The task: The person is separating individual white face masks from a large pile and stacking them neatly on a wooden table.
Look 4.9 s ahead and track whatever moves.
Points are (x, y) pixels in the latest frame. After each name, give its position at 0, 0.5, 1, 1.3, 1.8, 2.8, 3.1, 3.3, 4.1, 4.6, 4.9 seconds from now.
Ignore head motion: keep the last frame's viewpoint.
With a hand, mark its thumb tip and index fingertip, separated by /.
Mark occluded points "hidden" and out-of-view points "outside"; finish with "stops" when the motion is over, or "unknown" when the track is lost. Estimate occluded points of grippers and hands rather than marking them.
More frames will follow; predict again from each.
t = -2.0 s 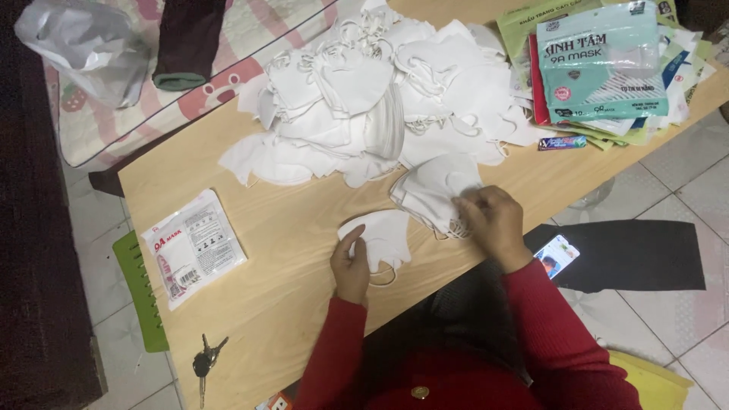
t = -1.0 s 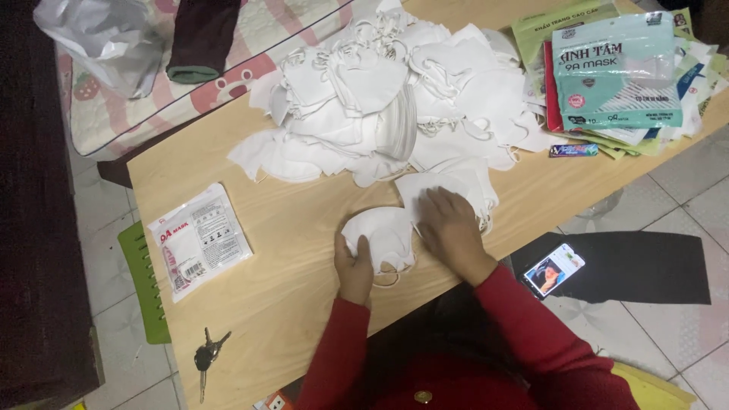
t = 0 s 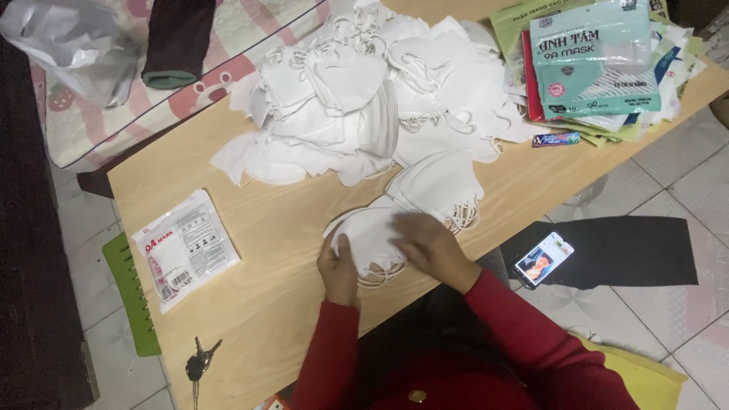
white face mask: (439, 183) (394, 225) (379, 235) (372, 235) (375, 234) hidden hidden hidden hidden hidden hidden
white face mask: hidden hidden hidden hidden (448, 181) (385, 229) (378, 230) (367, 231) hidden hidden hidden
white face mask: hidden hidden hidden hidden hidden hidden (436, 197) (434, 195) (375, 232) (378, 232) hidden
white face mask: hidden hidden hidden hidden hidden hidden hidden hidden (437, 179) (437, 182) (380, 228)
left hand: (343, 238)/(344, 223) (338, 235)/(340, 225) (333, 237)/(346, 222) (353, 241)/(320, 223) (356, 243)/(358, 229) (357, 238)/(360, 231) (350, 238)/(352, 238) (353, 240)/(333, 228) (351, 238)/(331, 218) (358, 241)/(358, 228) (343, 243)/(353, 233)
right hand: (395, 242)/(393, 230) (413, 224)/(418, 213) (400, 232)/(396, 227) (393, 236)/(390, 235) (430, 221)/(432, 216) (382, 259)/(381, 245) (428, 230)/(428, 203) (437, 221)/(431, 208) (420, 227)/(414, 213) (439, 209)/(435, 200) (383, 257)/(380, 250)

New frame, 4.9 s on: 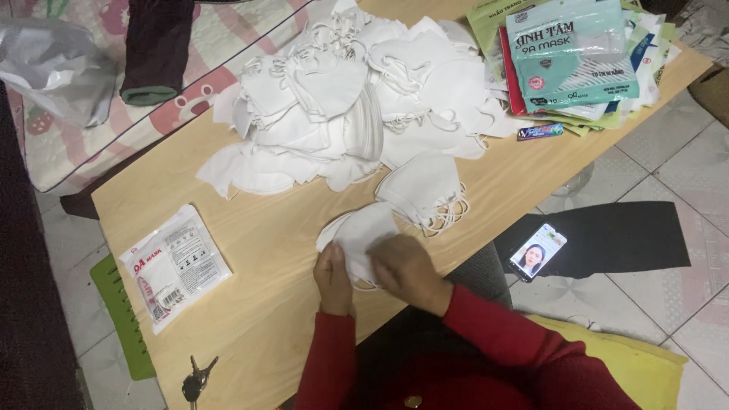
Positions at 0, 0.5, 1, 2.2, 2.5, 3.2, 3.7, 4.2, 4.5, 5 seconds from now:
white face mask: (423, 184) (421, 183) (404, 194) (363, 240) hidden hidden hidden hidden hidden hidden
white face mask: hidden hidden hidden (419, 185) (406, 196) (359, 240) hidden hidden hidden hidden
white face mask: hidden hidden hidden hidden hidden (414, 184) (388, 221) (368, 240) (367, 240) hidden
white face mask: hidden hidden hidden hidden hidden hidden hidden (423, 182) (423, 185) (401, 197)
left hand: (333, 251)/(342, 240) (346, 248)/(341, 233) (348, 249)/(347, 239) (349, 253)/(350, 242) (344, 252)/(350, 245) (348, 251)/(328, 241) (348, 250)/(350, 241) (345, 248)/(351, 246) (352, 246)/(323, 230) (350, 246)/(352, 240)
right hand: (372, 262)/(369, 255) (419, 216)/(418, 201) (411, 214)/(406, 203) (414, 226)/(415, 218) (409, 227)/(410, 223) (415, 217)/(412, 208) (396, 239)/(394, 231) (413, 223)/(414, 204) (424, 216)/(423, 207) (412, 225)/(405, 230)

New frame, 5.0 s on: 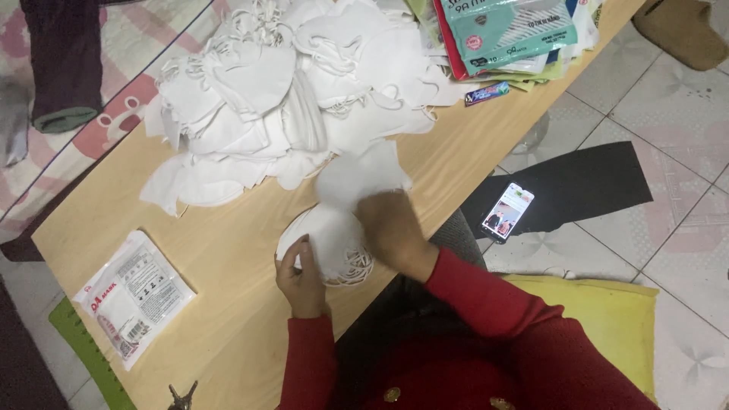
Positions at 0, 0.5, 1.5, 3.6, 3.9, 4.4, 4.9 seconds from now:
white face mask: (350, 187) (318, 234) (321, 237) hidden hidden hidden hidden
white face mask: hidden (371, 172) (352, 190) hidden hidden hidden hidden
white face mask: hidden hidden hidden (375, 171) (375, 171) (370, 176) (349, 198)
left hand: (307, 245)/(309, 238) (302, 249)/(294, 234) (306, 252)/(307, 241) (310, 249)/(310, 242) (315, 249)/(312, 238) (315, 249)/(312, 240) (313, 249)/(295, 238)
right hand: (366, 214)/(362, 219) (341, 240)/(343, 237) (370, 204)/(365, 202) (304, 391)/(291, 367) (355, 245)/(344, 232) (386, 195)/(387, 193) (373, 215)/(367, 210)

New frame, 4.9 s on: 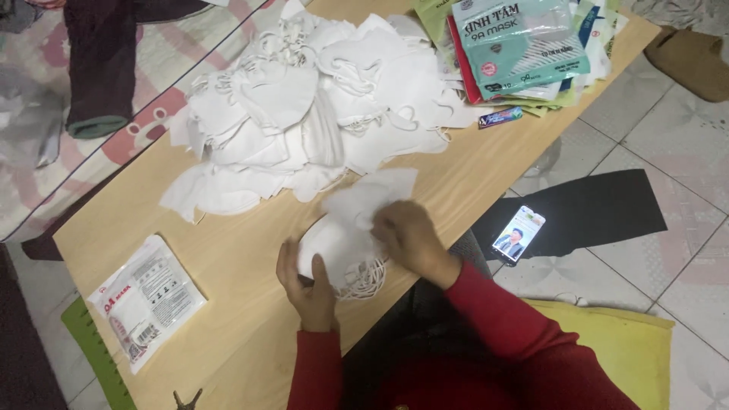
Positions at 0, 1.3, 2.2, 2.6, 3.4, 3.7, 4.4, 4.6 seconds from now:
small stack of white masks: (338, 251) (325, 252) (284, 253) (330, 235) (342, 224) (340, 224) (318, 227) (324, 223)
thick stack of white masks: hidden hidden (373, 196) (392, 179) (395, 173) (390, 173) (374, 172) (374, 172)
white face mask: (391, 186) (329, 237) hidden hidden hidden hidden hidden hidden
left hand: (320, 256)/(303, 246) (301, 260)/(300, 234) (265, 271)/(269, 256) (308, 239)/(280, 227) (320, 220)/(323, 212) (315, 218)/(323, 213) (302, 228)/(276, 208) (309, 226)/(308, 211)
right hand: (380, 226)/(374, 221) (347, 252)/(346, 250) (380, 240)/(367, 219) (387, 214)/(395, 181) (394, 208)/(398, 189) (396, 201)/(391, 191) (376, 213)/(376, 196) (378, 205)/(381, 188)

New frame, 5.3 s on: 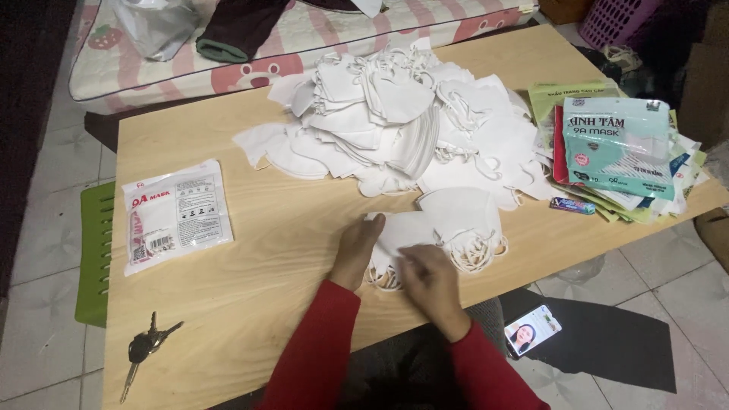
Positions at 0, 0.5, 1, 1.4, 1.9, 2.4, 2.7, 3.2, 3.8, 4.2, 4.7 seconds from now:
white face mask: (462, 213) (459, 209) (408, 225) (393, 229) hidden hidden hidden hidden hidden hidden hidden
white face mask: hidden hidden hidden (462, 212) (432, 215) (392, 231) (395, 231) hidden hidden hidden hidden
white face mask: hidden hidden hidden hidden hidden (463, 211) (466, 211) (396, 227) (396, 231) hidden hidden
white face mask: hidden hidden hidden hidden hidden hidden hidden (465, 211) (465, 213) (404, 230) (394, 231)
left hand: (380, 218)/(384, 220) (366, 224)/(368, 208) (377, 210)/(377, 213) (370, 228)/(372, 207) (372, 211)/(374, 214) (373, 228)/(365, 206) (373, 226)/(376, 214) (380, 224)/(371, 217) (376, 228)/(379, 215) (378, 211)/(379, 219) (374, 229)/(370, 207)
right hand: (403, 262)/(400, 251) (446, 239)/(447, 230) (405, 255)/(402, 249) (453, 242)/(457, 228) (430, 244)/(428, 235) (444, 243)/(448, 231) (463, 238)/(462, 234) (397, 257)/(394, 250) (462, 239)/(462, 231) (404, 263)/(400, 249) (444, 245)/(450, 232)

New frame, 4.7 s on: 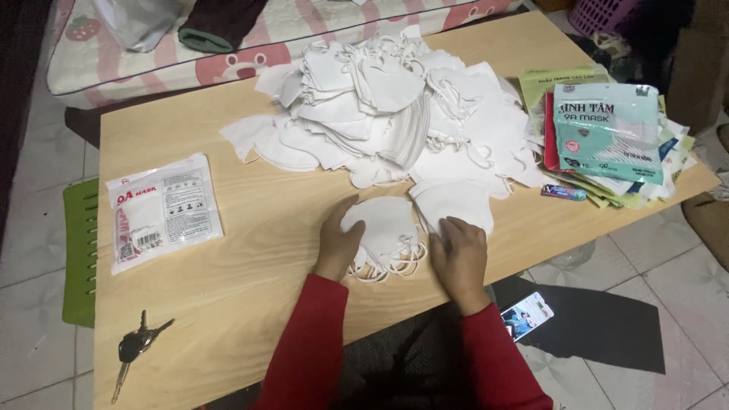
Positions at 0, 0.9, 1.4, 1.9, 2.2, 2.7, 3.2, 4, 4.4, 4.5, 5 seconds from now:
white face mask: (453, 205) (388, 228) (389, 229) hidden hidden hidden hidden hidden hidden hidden hidden
white face mask: hidden (456, 205) (457, 206) (390, 227) (390, 227) hidden hidden hidden hidden hidden hidden
white face mask: hidden hidden hidden (458, 202) (456, 203) (436, 203) (391, 221) hidden hidden hidden hidden
white face mask: hidden hidden hidden hidden hidden hidden (455, 199) (416, 211) (393, 222) stops
left hand: (362, 223)/(358, 201) (367, 225)/(360, 203) (369, 218)/(370, 211) (369, 219)/(369, 214) (367, 220)/(368, 214) (372, 219)/(364, 201) (369, 224)/(365, 206) (369, 211)/(368, 215) (368, 221)/(366, 216) (367, 223)/(364, 212) (367, 226)/(374, 216)
right hand: (433, 238)/(439, 224) (429, 237)/(435, 224) (454, 232)/(449, 224) (418, 235)/(415, 225) (449, 233)/(448, 221) (431, 231)/(426, 224) (429, 228)/(433, 216) (428, 234)/(423, 223) (429, 231)/(432, 218) (436, 232)/(444, 219) (454, 227)/(454, 222)

